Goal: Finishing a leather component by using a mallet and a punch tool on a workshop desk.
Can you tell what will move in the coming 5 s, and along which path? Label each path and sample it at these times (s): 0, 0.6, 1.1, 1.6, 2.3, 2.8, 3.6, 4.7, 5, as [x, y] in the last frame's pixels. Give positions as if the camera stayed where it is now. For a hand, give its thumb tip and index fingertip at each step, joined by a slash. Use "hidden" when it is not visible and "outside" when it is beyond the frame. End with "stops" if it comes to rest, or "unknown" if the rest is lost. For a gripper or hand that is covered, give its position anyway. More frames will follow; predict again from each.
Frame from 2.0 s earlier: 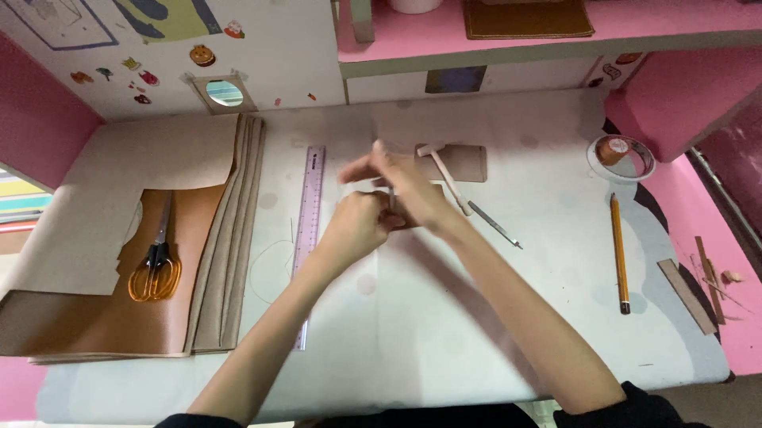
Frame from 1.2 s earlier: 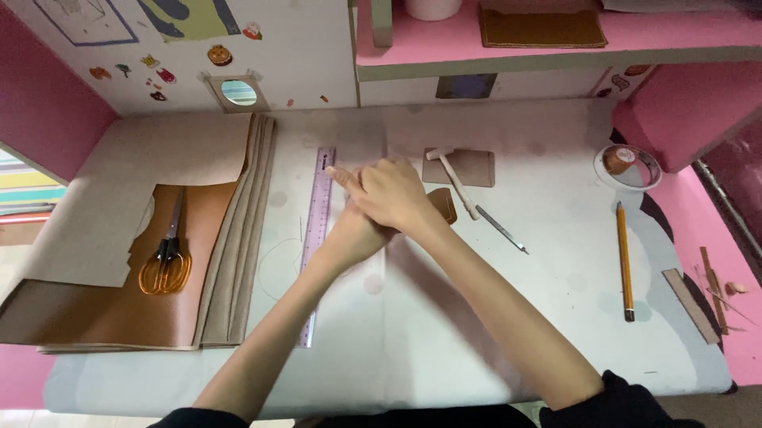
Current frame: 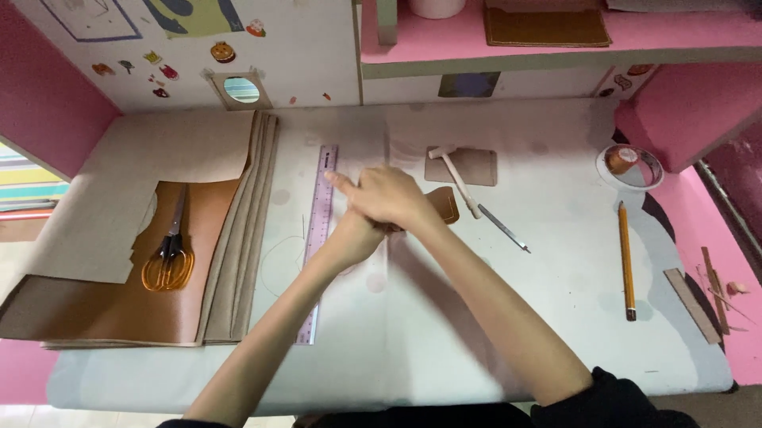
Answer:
left hand: [396, 223]/[400, 223] [422, 213]/[422, 214] [412, 220]/[411, 221] [402, 209]/[404, 214] [393, 205]/[400, 203] [393, 207]/[402, 204] [399, 212]/[406, 210] [389, 212]/[406, 208] [398, 208]/[418, 202]
right hand: [327, 179]/[364, 205] [335, 179]/[366, 199] [356, 161]/[369, 198] [419, 236]/[411, 228] [416, 251]/[414, 239] [414, 251]/[415, 241] [442, 241]/[429, 208] [370, 163]/[360, 193] [379, 169]/[369, 195]

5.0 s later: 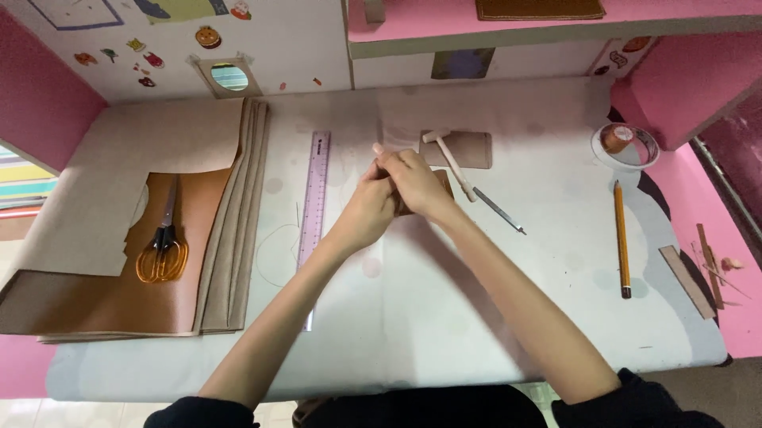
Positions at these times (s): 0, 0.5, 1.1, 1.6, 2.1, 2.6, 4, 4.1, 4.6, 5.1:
metal punch tool: hidden hidden hidden [368, 168] [364, 177] [353, 174] [391, 190] [393, 192] [403, 197] [391, 191]
small brown leather piece: [426, 193] [426, 193] [426, 193] [426, 193] [398, 192] [388, 186] [416, 196] [415, 196] [422, 201] [409, 204]
left hand: [391, 193]/[412, 187] [408, 193]/[418, 196] [383, 204]/[395, 203] [367, 159]/[383, 169] [352, 166]/[365, 170] [341, 164]/[351, 166] [397, 181]/[405, 199] [399, 185]/[405, 200] [410, 194]/[405, 209] [393, 179]/[396, 197]
right hand: [371, 153]/[362, 180] [389, 146]/[372, 181] [365, 156]/[359, 187] [446, 109]/[414, 120] [401, 170]/[404, 189] [372, 185]/[377, 175] [422, 218]/[420, 217] [428, 211]/[428, 208] [403, 170]/[404, 174] [407, 216]/[401, 206]

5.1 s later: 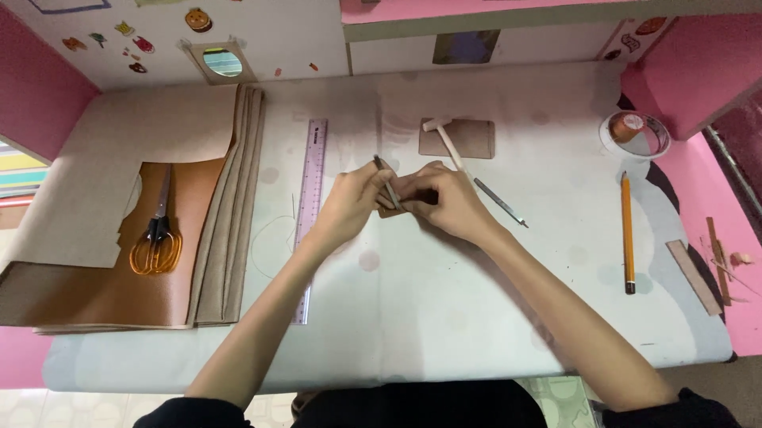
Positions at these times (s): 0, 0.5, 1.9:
left hand: [390, 171]/[394, 189] [387, 169]/[399, 187] [392, 183]/[398, 205]

